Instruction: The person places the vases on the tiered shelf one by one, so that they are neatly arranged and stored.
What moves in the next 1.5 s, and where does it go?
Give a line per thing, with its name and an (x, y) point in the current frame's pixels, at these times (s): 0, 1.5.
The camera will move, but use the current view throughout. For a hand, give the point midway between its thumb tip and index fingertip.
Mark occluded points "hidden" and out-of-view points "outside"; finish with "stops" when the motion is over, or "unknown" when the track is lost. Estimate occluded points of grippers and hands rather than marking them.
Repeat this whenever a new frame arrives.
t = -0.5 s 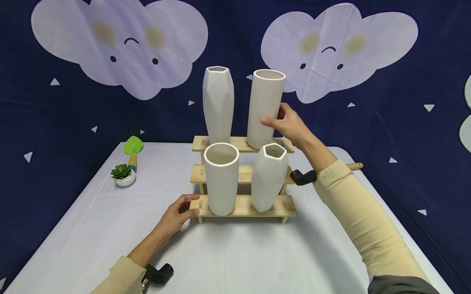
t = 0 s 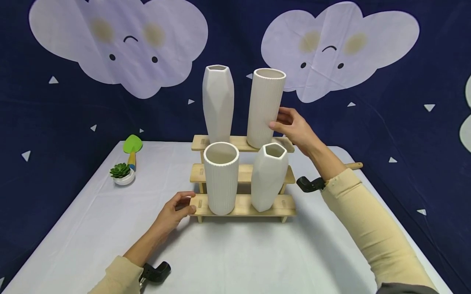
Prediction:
left hand: (196, 201) (181, 178)
right hand: (275, 116) (305, 152)

